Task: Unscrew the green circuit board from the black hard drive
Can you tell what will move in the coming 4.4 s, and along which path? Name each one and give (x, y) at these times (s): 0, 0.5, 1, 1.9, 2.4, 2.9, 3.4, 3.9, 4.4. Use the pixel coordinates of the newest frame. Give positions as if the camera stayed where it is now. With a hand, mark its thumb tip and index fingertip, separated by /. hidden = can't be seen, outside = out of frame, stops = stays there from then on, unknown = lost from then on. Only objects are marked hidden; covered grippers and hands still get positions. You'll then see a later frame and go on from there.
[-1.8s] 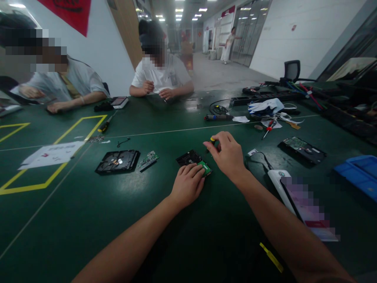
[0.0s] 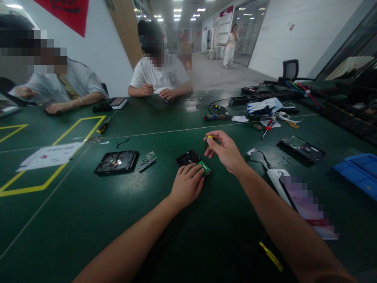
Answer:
right hand: (207, 138)/(207, 137) (208, 139)/(206, 141) (207, 139)/(203, 141) (208, 141)/(201, 141) (207, 142)/(201, 145) (206, 140)/(208, 143) (207, 140)/(203, 143) (205, 142)/(207, 142) (207, 141)/(206, 141)

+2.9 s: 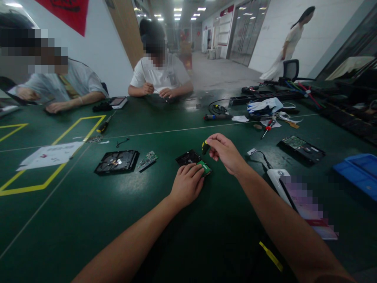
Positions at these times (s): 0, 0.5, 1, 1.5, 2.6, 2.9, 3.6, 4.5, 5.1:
right hand: (206, 140)/(208, 143) (208, 140)/(203, 142) (205, 141)/(208, 142) (207, 141)/(206, 141) (204, 142)/(207, 143) (208, 142)/(203, 144) (207, 138)/(208, 140) (206, 141)/(200, 143) (205, 141)/(201, 143)

